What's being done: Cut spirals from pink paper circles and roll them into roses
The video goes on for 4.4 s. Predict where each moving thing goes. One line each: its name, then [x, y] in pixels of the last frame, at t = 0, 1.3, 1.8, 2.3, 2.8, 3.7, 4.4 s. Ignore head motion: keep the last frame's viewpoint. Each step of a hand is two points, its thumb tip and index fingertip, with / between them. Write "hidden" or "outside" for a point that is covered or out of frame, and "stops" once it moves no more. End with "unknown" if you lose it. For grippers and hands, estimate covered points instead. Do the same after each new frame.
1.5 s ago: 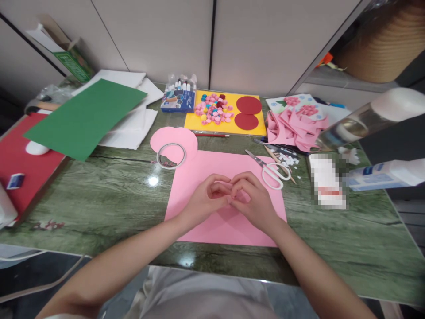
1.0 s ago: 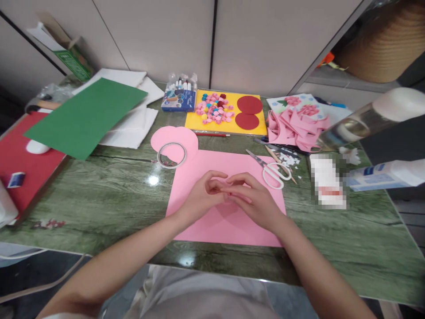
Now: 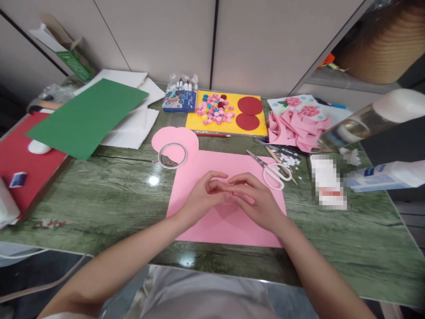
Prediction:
pink paper spiral rose: [230, 193] [229, 194] [232, 193] [237, 188] [237, 182] [239, 181] [243, 184]
left hand: [231, 194]/[227, 178] [233, 198]/[230, 181] [237, 199]/[231, 183] [243, 196]/[237, 178] [240, 187]/[241, 169] [244, 184]/[240, 168] [249, 190]/[244, 172]
right hand: [234, 195]/[222, 189] [234, 197]/[221, 195] [232, 197]/[234, 199] [236, 191]/[241, 193] [243, 187]/[234, 183] [242, 185]/[236, 181] [241, 186]/[246, 186]

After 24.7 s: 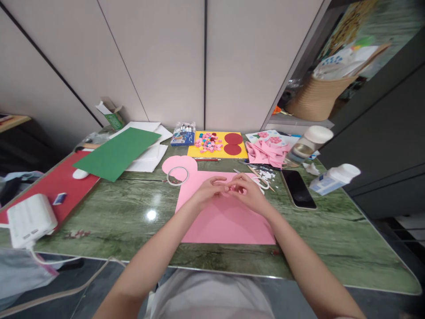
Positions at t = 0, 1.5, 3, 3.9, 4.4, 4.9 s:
pink paper spiral rose: [227, 190] [230, 190] [229, 189] [230, 198] [229, 190] [227, 184]
left hand: [229, 189]/[227, 179] [231, 189]/[228, 181] [229, 186]/[226, 179] [231, 196]/[232, 189] [229, 188]/[227, 181] [225, 182]/[222, 176]
right hand: [229, 192]/[226, 187] [229, 190]/[227, 188] [231, 189]/[228, 185] [230, 199]/[227, 196] [232, 190]/[228, 185] [229, 190]/[228, 179]

